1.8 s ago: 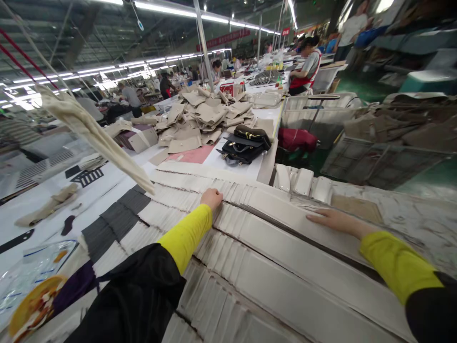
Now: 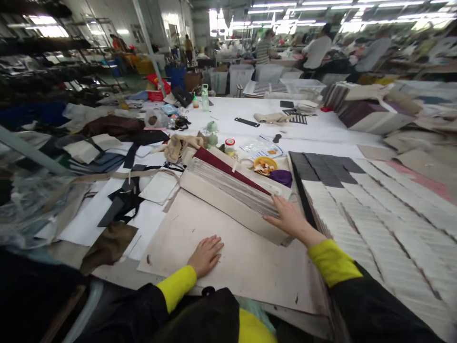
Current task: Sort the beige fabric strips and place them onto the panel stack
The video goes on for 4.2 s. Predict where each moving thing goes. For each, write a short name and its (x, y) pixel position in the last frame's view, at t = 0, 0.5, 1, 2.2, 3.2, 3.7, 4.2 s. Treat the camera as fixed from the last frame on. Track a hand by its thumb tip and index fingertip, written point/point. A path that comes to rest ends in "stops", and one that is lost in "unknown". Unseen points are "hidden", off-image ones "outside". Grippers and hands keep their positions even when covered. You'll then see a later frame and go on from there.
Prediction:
bundle of beige fabric strips with maroon backs: (232, 203) (229, 202) (226, 203) (215, 218) (208, 276) (213, 274) (205, 273)
right hand: (267, 216)/(274, 195) (233, 211)/(236, 199) (230, 212)/(234, 201) (224, 237)/(225, 223) (255, 296)/(246, 272) unknown

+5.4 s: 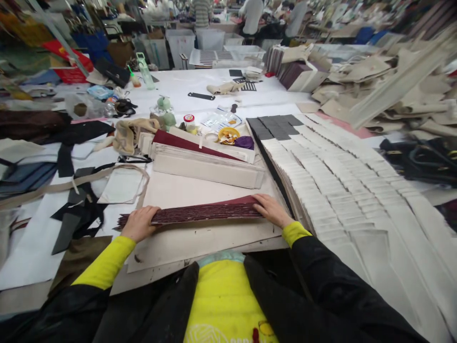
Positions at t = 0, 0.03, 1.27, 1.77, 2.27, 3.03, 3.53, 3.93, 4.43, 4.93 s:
bundle of beige fabric strips with maroon backs: (204, 212) (204, 211) (195, 211) (203, 228) (217, 238) (232, 236) (211, 213) (203, 216) stops
left hand: (158, 223)/(160, 212) (158, 223)/(160, 211) (158, 226)/(157, 213) (157, 207)/(162, 207) (178, 199)/(181, 192) (168, 206)/(179, 203) unknown
right hand: (255, 205)/(253, 195) (260, 203)/(258, 194) (203, 219)/(201, 203) (218, 246)/(212, 223) (254, 258)/(227, 227) (266, 249)/(245, 227) (236, 217)/(235, 201) (205, 229)/(199, 207) stops

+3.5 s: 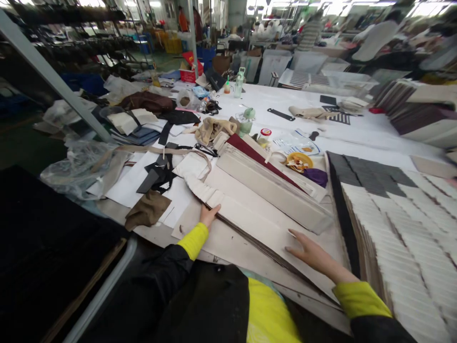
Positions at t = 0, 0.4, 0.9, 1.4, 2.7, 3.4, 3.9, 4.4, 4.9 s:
bundle of beige fabric strips with maroon backs: (257, 227) (250, 225) stops
right hand: (287, 247)/(288, 229) (247, 238)/(249, 215) (247, 239)/(250, 216) (246, 237)/(249, 215) (251, 232)/(243, 216) (259, 236)/(246, 223) (258, 236)/(246, 223) (253, 236)/(247, 221) (264, 236)/(250, 225)

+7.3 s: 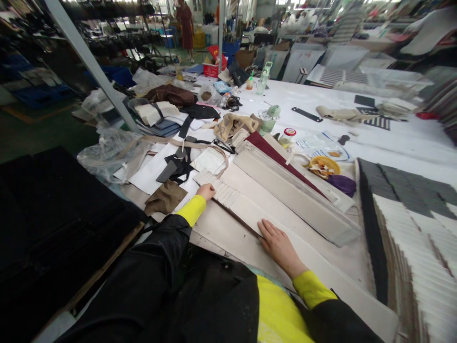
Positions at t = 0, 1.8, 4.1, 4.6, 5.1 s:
bundle of beige fabric strips with maroon backs: (258, 219) (410, 253) hidden outside hidden
left hand: (215, 192)/(214, 191) (400, 223)/(381, 216) outside outside (254, 231)/(257, 223)
right hand: (263, 238)/(259, 224) outside outside unknown

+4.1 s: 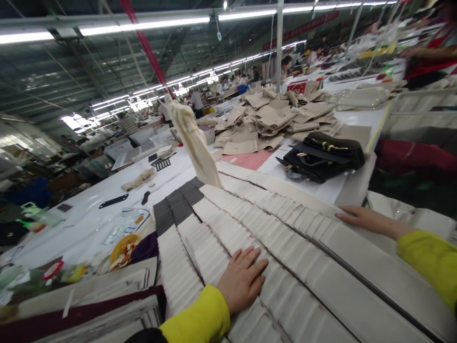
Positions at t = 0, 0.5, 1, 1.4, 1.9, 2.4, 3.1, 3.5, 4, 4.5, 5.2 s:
bundle of beige fabric strips with maroon backs: (321, 208) (215, 227) hidden hidden hidden hidden hidden hidden hidden hidden hidden
left hand: (262, 280)/(268, 262) outside outside outside outside outside outside outside outside outside outside

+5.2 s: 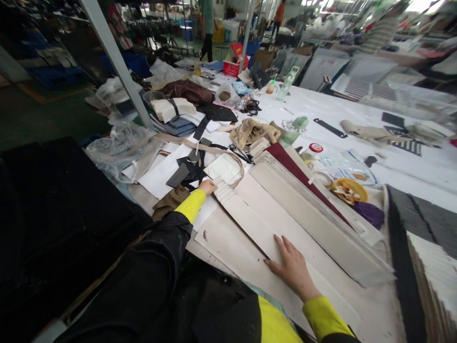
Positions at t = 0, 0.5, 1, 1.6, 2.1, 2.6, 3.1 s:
left hand: (217, 188)/(215, 189) (230, 206)/(230, 200) (220, 199)/(221, 194) (215, 192)/(213, 186) (213, 189)/(212, 185) (214, 186)/(212, 186) (212, 184)/(211, 183)
right hand: (270, 258)/(277, 236) (272, 241)/(277, 234) (271, 238)/(272, 232) (272, 238)/(273, 232) (268, 232)/(269, 230) stops

